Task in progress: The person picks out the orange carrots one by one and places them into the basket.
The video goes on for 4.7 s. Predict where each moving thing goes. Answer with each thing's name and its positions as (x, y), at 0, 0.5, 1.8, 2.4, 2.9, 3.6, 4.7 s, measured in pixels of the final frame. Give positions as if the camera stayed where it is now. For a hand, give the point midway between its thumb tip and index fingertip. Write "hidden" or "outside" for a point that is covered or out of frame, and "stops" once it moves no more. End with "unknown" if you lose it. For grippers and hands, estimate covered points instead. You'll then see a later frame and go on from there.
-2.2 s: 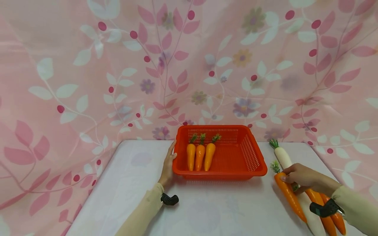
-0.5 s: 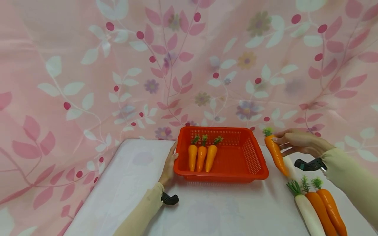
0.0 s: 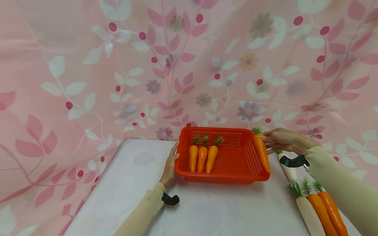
orange carrot: (262, 151) (249, 151) (228, 156) (225, 158) (223, 159) stops
right hand: (258, 138) (246, 140) (227, 146) (223, 150) (221, 151) (219, 152) (248, 135)

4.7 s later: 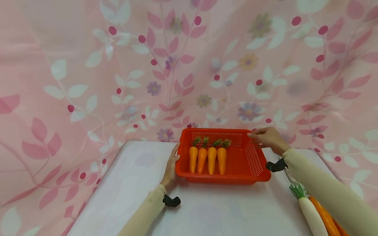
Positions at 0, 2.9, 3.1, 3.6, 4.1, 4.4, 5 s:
orange carrot: (322, 212) (322, 212) (322, 212) (321, 211) (321, 211) (318, 208) (317, 191)

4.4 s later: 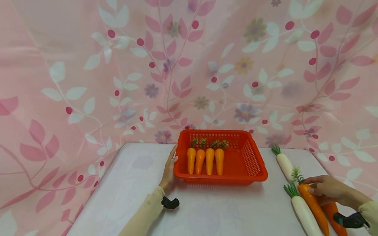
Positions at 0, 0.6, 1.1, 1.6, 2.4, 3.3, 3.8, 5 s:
orange carrot: (313, 206) (312, 189) (302, 177) (288, 163) (262, 156) (239, 156) (231, 157) (229, 161)
right hand: (308, 191) (308, 173) (299, 161) (283, 148) (257, 141) (237, 143) (232, 144) (229, 150)

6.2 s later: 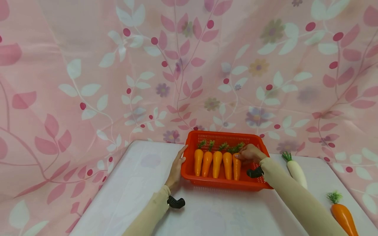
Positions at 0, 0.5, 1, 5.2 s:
orange carrot: (344, 220) (344, 220) (344, 220) (330, 193)
right hand: (236, 157) (241, 159) (254, 150) (333, 181)

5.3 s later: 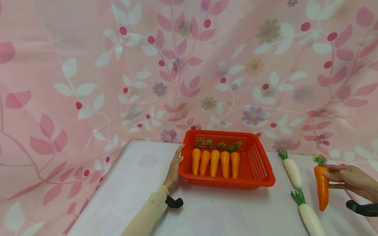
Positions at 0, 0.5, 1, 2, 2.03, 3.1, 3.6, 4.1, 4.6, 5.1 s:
orange carrot: (322, 186) (306, 172) (285, 156) (256, 154) (255, 155) (244, 161) (243, 163) stops
right hand: (325, 174) (307, 159) (283, 144) (257, 141) (256, 141) (245, 152) (242, 153) (240, 155) stops

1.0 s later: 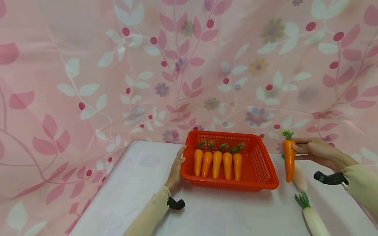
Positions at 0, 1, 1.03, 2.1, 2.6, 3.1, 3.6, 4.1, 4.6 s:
orange carrot: (289, 159) (259, 156) (258, 156) (247, 163) (246, 165) stops
right hand: (287, 146) (260, 142) (260, 143) (247, 154) (245, 155) (243, 157) stops

